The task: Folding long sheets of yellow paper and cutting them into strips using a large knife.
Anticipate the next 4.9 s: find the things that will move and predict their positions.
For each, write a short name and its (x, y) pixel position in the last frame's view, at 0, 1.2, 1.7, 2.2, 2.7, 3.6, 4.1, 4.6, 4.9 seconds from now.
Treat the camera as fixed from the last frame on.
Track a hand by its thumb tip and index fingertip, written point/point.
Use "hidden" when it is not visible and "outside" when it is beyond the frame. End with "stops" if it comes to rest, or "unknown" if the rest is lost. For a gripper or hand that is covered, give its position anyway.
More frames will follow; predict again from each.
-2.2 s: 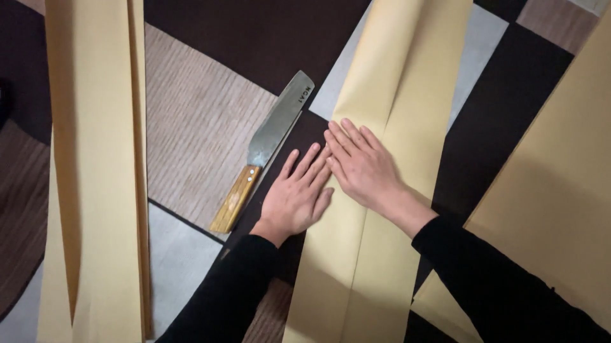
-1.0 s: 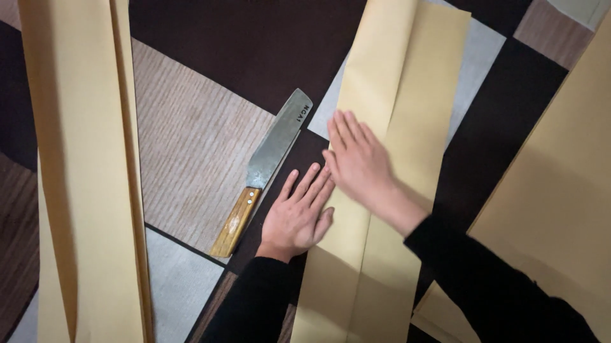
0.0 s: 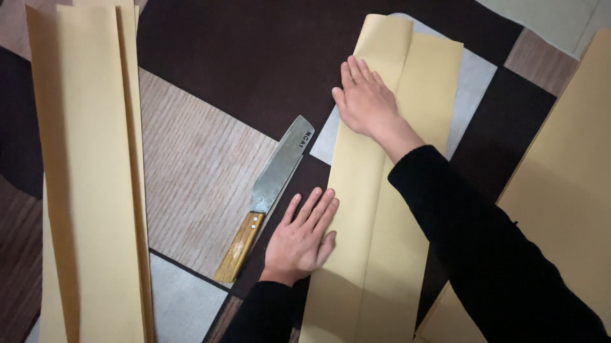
long yellow paper sheet: (381, 200) (381, 202) (380, 199) (383, 203) (382, 200) (381, 202) (386, 216) (378, 237) (379, 214)
left hand: (334, 233)/(334, 196) (335, 234)/(335, 198) (333, 233)/(334, 197) (335, 239)/(338, 203) (335, 235)/(335, 198) (332, 241)/(334, 203) (331, 269)/(332, 230) outside outside/(303, 335)
right hand: (337, 90)/(348, 65) (337, 71)/(353, 42) (342, 54)/(355, 28) (329, 130)/(342, 97) (339, 64)/(352, 34) (321, 177)/(330, 143) (308, 230)/(325, 189) (311, 233)/(322, 195) (319, 276)/(327, 235)

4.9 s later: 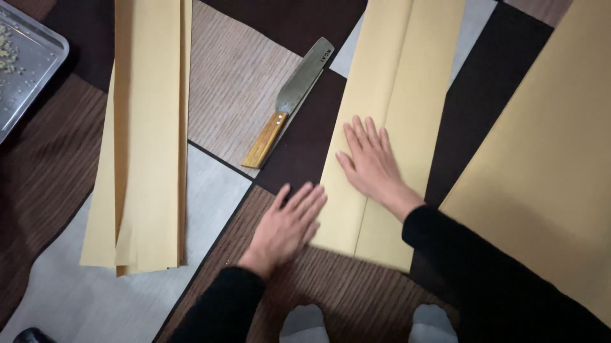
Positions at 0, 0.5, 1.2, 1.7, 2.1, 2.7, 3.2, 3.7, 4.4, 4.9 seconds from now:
large knife with wooden handle: (290, 101) (290, 101) (290, 103) (276, 215) (300, 270) (299, 273) (290, 261) (288, 262) (286, 263) (287, 255)
long yellow paper sheet: (391, 95) (395, 94) (393, 98) (390, 106) (387, 108) (391, 109) stops
left hand: (316, 224)/(325, 196) (313, 218)/(324, 190) (274, 152)/(279, 111) (271, 244)/(258, 228) (286, 299)/(274, 277) (289, 302)/(276, 282) (289, 286)/(273, 270) (288, 288)/(271, 274) (284, 291)/(268, 276) (285, 281)/(270, 266)
right hand: (339, 155)/(347, 126) (344, 169)/(344, 142) (344, 168)/(346, 140) (349, 162)/(351, 137) (344, 167)/(351, 135) (339, 168)/(347, 135) stops

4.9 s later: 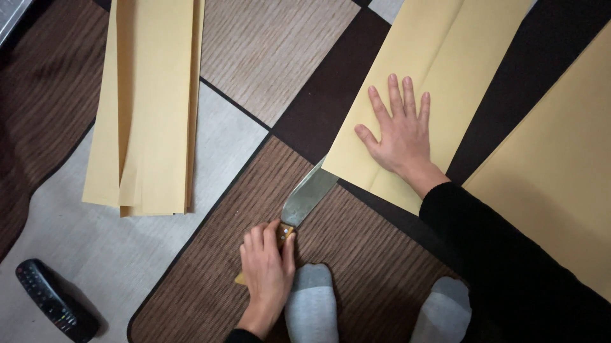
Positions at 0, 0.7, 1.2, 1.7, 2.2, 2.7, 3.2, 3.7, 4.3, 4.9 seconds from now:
large knife with wooden handle: (295, 211) (300, 197) (295, 208) (299, 195) (299, 196) (303, 179) (307, 169) (311, 158) stops
long yellow paper sheet: (434, 59) (436, 60) (426, 71) (425, 74) (421, 82) (420, 80) (420, 79) (421, 74) (417, 64) (415, 67)
left hand: (292, 237)/(277, 220) (298, 222)/(283, 207) (293, 234)/(276, 218) (296, 220)/(280, 204) (297, 222)/(281, 206) (300, 203)/(284, 188) (303, 194)/(289, 178) (314, 186)/(299, 165) (344, 189)/(344, 162) (304, 184)/(289, 165)
right hand: (359, 127)/(374, 88) (359, 128)/(373, 90) (351, 143)/(368, 101) (350, 145)/(372, 103) (348, 158)/(371, 114) (347, 159)/(370, 115) (348, 160)/(370, 115) (343, 160)/(366, 117) (370, 53)/(385, 13) (371, 48)/(389, 7)

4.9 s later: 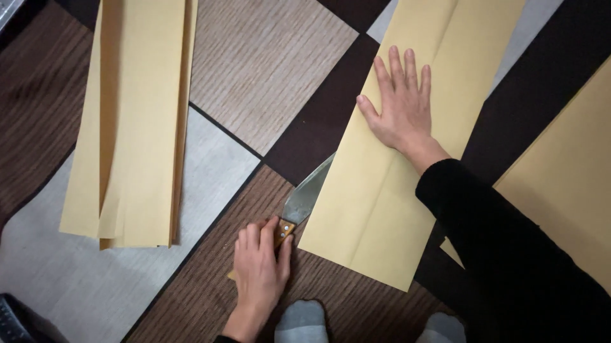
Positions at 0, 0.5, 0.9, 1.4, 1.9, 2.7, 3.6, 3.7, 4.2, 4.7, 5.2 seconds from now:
large knife with wooden handle: (296, 207) (298, 204) (301, 193) (305, 175) (310, 155) (312, 145) (305, 160) (305, 160) (305, 169) (307, 169) (314, 154)
long yellow paper sheet: (407, 119) (407, 120) (408, 118) (408, 117) (409, 116) (412, 116) (405, 129) (404, 132) stops
left hand: (289, 238)/(274, 217) (293, 235)/(277, 216) (296, 224)/(281, 205) (300, 205)/(286, 186) (306, 184)/(292, 167) (303, 176)/(291, 158) (352, 205)/(355, 179) (342, 194)/(347, 165) (299, 192)/(286, 175) (303, 193)/(290, 174) (309, 179)/(297, 161)
right hand: (362, 98)/(381, 58) (365, 94)/(380, 57) (372, 90)/(380, 57) (374, 90)/(388, 53) (373, 89)/(386, 55) (367, 100)/(383, 64) (383, 48)/(393, 27) (385, 49)/(406, 9) (386, 46)/(406, 8) (391, 42)/(406, 8) (395, 42)/(406, 8)

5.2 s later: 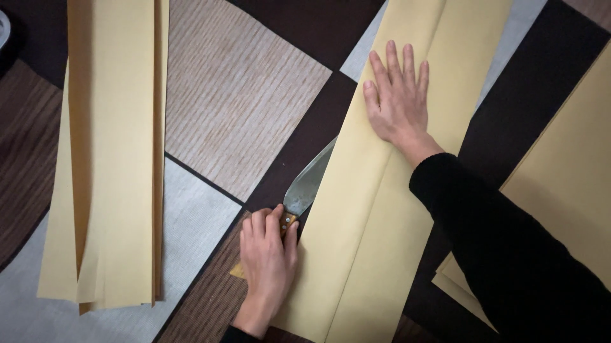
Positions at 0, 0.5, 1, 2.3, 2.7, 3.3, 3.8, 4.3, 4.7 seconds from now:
large knife with wooden handle: (297, 198) (303, 181) (307, 163) (322, 121) (326, 109) (336, 80) (340, 58) (342, 41) (344, 33)
long yellow paper sheet: (386, 170) (386, 169) (387, 167) (391, 152) (392, 145) (395, 135) (396, 131) (396, 128) (397, 123)
left hand: (294, 224)/(281, 207) (299, 205)/(285, 187) (304, 188)/(290, 171) (320, 147)/(307, 129) (323, 134)/(309, 115) (332, 106)/(317, 90) (338, 87)/(323, 69) (340, 72)/(326, 51) (342, 61)/(327, 41)
right hand: (368, 84)/(376, 52) (370, 82)/(378, 50) (371, 81)/(384, 49) (368, 78)/(385, 43) stops

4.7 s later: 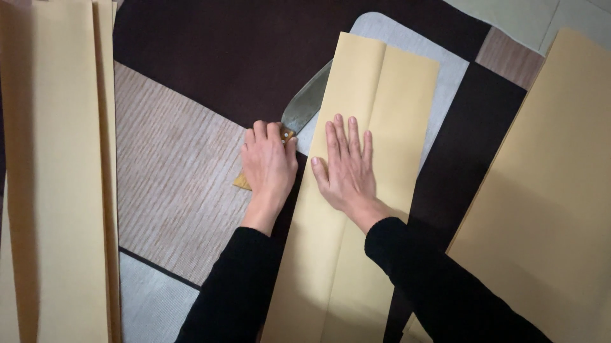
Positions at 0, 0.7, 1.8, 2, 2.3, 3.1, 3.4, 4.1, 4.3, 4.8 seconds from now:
large knife with wooden handle: (295, 117) (302, 95) (249, 200) (231, 233) stops
long yellow paper sheet: (348, 210) (352, 202) (352, 265) (350, 313) stops
narrow yellow paper strip: hidden hidden (321, 222) (321, 222) (314, 238) (266, 243) (259, 256) (124, 303) (135, 285) (110, 226)
left hand: (295, 144)/(279, 129) (300, 123)/(284, 109) (251, 229)/(230, 204) (297, 338)/(269, 297) outside outside outside outside outside outside
right hand: (315, 159)/(330, 124) (314, 160)/(329, 124) (322, 165)/(331, 162) (327, 184)/(334, 172) (340, 223)/(339, 192) (333, 218)/(314, 221) (279, 237)/(281, 227) (68, 286)/(48, 235) (128, 291)/(139, 265) (111, 319)/(127, 275)

